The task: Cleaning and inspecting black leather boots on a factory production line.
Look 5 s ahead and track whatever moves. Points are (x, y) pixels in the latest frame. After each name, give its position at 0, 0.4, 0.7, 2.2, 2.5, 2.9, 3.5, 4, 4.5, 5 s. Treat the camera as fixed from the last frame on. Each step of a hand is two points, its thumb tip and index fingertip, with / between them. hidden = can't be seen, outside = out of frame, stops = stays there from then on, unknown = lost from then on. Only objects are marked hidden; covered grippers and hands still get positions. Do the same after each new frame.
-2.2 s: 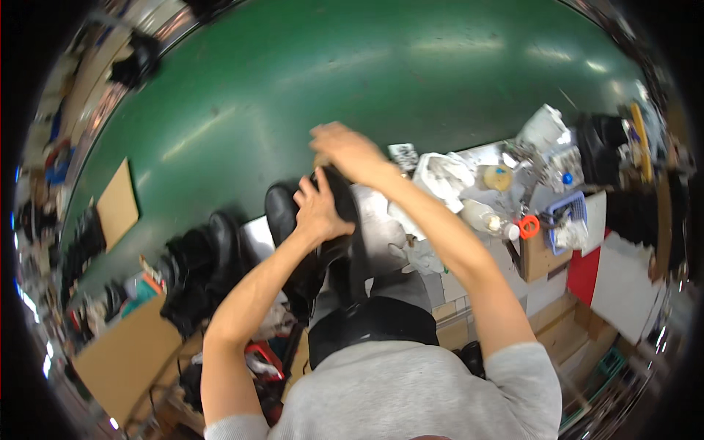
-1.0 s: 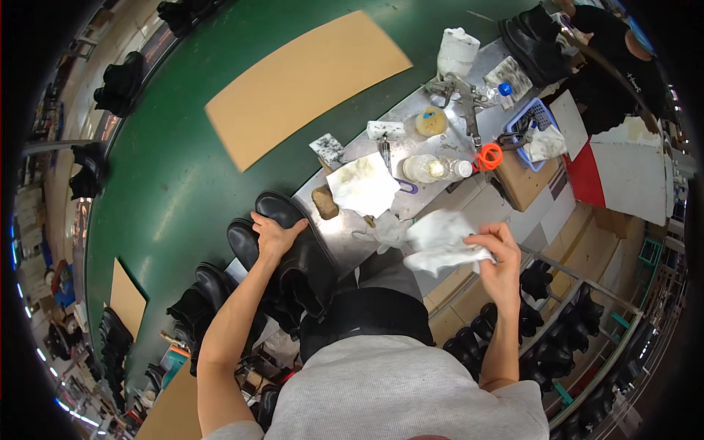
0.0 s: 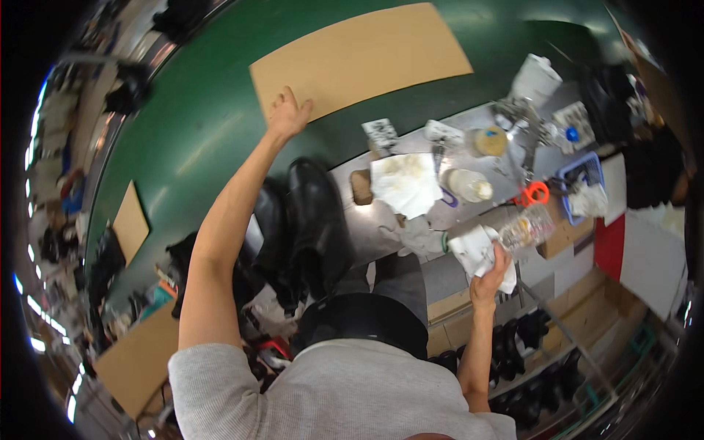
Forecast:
black leather ankle boot: (319, 225) (319, 225) (319, 225) (319, 225) (319, 225) (319, 225) (319, 225) (310, 227) (292, 254) (325, 279)
white cloth with black stains: (480, 253) (503, 222) (350, 241) (336, 208) (329, 211) (331, 210) (342, 207) (377, 208) stops
white cloth with yellowish stains: (405, 184) (405, 184) (405, 184) (405, 184) (405, 184) (405, 184) (405, 184) (423, 179) (389, 192) (376, 153)
tan cardboard sheet: (361, 60) (330, 76) stops
clear plastic bottle: (526, 229) (500, 189) stops
left hand: (307, 101)/(279, 85) (331, 211)/(279, 186) (339, 212)/(285, 184) (156, 237)/(149, 251) (156, 190)/(143, 188) (306, 225)/(277, 183) (318, 207)/(284, 161) (296, 152)/(291, 167) (257, 136)/(269, 151) (331, 155)/(341, 156)
right hand: (481, 259)/(497, 242) (515, 209)/(520, 184) (352, 205)/(352, 181) (345, 199)/(350, 182) (340, 197)/(343, 182) (334, 190)/(338, 185) (377, 181)/(373, 168) (378, 164)/(387, 158) (419, 160)/(416, 158) (411, 116)/(393, 107)

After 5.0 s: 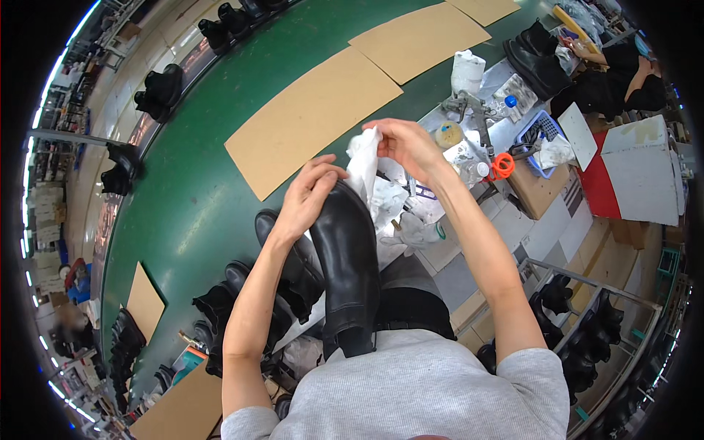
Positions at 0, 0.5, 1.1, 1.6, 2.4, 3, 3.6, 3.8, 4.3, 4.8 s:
black leather ankle boot: (348, 264) (347, 268) (342, 273) (338, 274) (328, 280) (333, 272) (328, 270) (330, 268) (325, 261) (337, 235)
white cloth with yellowish stains: (362, 163) (361, 166) (473, 236) (432, 238) (439, 223) (357, 246) (351, 261) (335, 233) (383, 214) (371, 183)
cream-colored plastic bottle: (443, 175) (443, 175) (443, 175) (436, 179) (433, 164) stops
left hand: (329, 171)/(336, 173) (328, 184)/(338, 185) (312, 185)/(325, 195) (296, 189)/(307, 196) (287, 197)/(297, 199) (284, 191)/(300, 198) (278, 191)/(297, 197) (277, 190)/(296, 197) (273, 190)/(289, 192) (288, 259)/(296, 258)
right hand: (379, 129)/(365, 127) (395, 152)/(385, 142) (483, 207)/(481, 195) (434, 231)/(426, 206) (432, 189)/(421, 180) (344, 232)/(330, 201) (333, 235)/(330, 186) (331, 224)/(332, 172) (382, 188)/(374, 164) (342, 227)/(352, 214)

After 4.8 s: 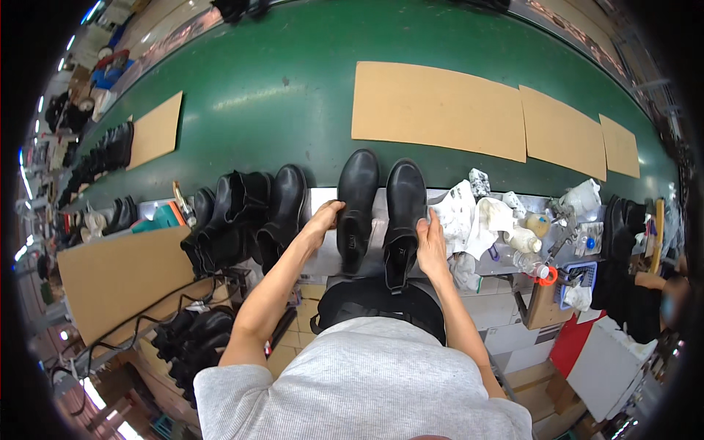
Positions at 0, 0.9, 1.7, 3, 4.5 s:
black leather ankle boot: (405, 220) (419, 143) (467, 165) (426, 99) (426, 99)
black leather ankle boot: (355, 209) (370, 152) (335, 137) (403, 207) (424, 261)
left hand: (346, 203)/(349, 206) (349, 150)/(370, 158) (357, 168)/(394, 151) (327, 161)/(356, 174) (361, 175)/(383, 189)
right hand: (424, 222)/(431, 215) (446, 144)/(424, 147) (463, 178)/(425, 155) (309, 283)/(315, 215) (442, 256)/(449, 242)

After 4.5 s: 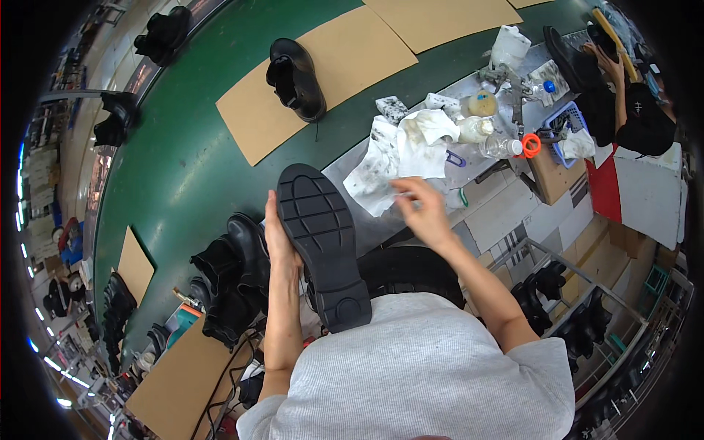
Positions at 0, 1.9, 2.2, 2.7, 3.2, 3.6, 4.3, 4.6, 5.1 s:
black leather ankle boot: (322, 244) (345, 245) (339, 247) (319, 248) (341, 158) (358, 151) (341, 170) (277, 181) (220, 147)
spray gun with white cup: (506, 66) (506, 66) (506, 66) (506, 66) (508, 64) (483, 56) (435, 75) (423, 61) (448, 52)
grey work glove: (451, 199) (336, 234) (346, 255) (356, 223) stops
left hand: (269, 192)/(300, 185) (283, 198)/(307, 193) (275, 202)/(299, 198) (274, 214)/(302, 206) (307, 103)/(328, 106) (331, 93)/(351, 101) (291, 123)/(326, 120) (226, 139)/(248, 158) (254, 66)/(240, 82)
right hand: (397, 202)/(395, 185) (347, 259)/(329, 249) (357, 278)/(339, 274) (495, 131)/(516, 123) (502, 93)/(499, 94) (492, 139)/(481, 121) (454, 168)/(444, 142) (441, 168)/(424, 129) (458, 136)/(445, 135)

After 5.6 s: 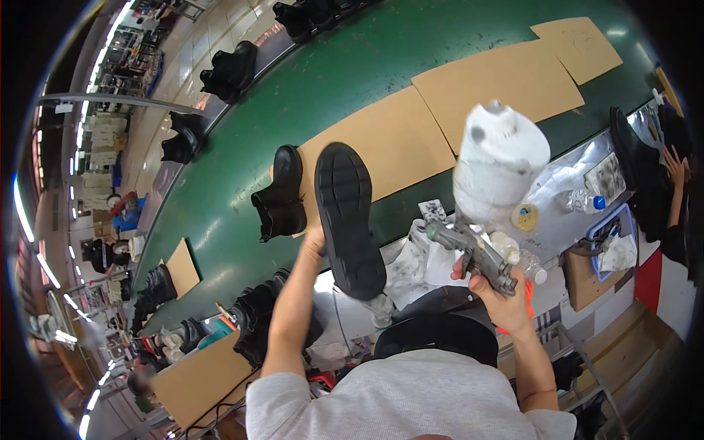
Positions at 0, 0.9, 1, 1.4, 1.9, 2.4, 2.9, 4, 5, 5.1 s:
black leather ankle boot: (348, 220) hidden hidden hidden (356, 219) (303, 173) (286, 178) stops
spray gun with white cup: (489, 198) (453, 224) (456, 222) (420, 223) (499, 220) (613, 179) (543, 149) hidden hidden (546, 178)
right hand: (467, 278)/(463, 258) (444, 311)/(453, 269) (442, 306)/(453, 264) (425, 311)/(428, 272) (475, 310)/(483, 273) (595, 224)/(592, 215) (538, 190)/(537, 182) (367, 391)/(352, 373) outside outside

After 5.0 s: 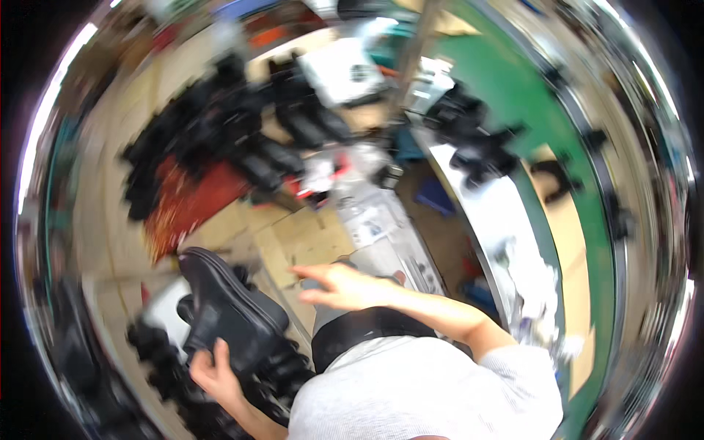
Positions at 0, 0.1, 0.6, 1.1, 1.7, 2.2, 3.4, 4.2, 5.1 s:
white cloth with black stains: (519, 269) (519, 269) (519, 269) (519, 269) (519, 269) (519, 269) (566, 282) (487, 357) (508, 365)
black leather ankle boot: (198, 310) (261, 271) (545, 205) (511, 208) (565, 215) (570, 214) (570, 204) (553, 203) (562, 213)
black leather ankle boot: (233, 310) (305, 281) (525, 235) (536, 242) (569, 240) (568, 241) (529, 242) stops
left hand: (218, 343)/(216, 355) (286, 318)/(277, 334) (528, 229)/(520, 223) (495, 199)/(487, 204) (556, 197)/(546, 219) (562, 196)/(550, 218) (566, 188)/(550, 202) (552, 194)/(546, 187) (561, 184)/(557, 185)
right hand: (303, 302)/(296, 271) (336, 292)/(334, 259) (520, 240)/(512, 227) (538, 257)/(528, 245) (566, 258)/(553, 243) (564, 254)/(552, 242) (570, 287)/(573, 292) (519, 366)/(519, 367) (546, 356)/(549, 361)

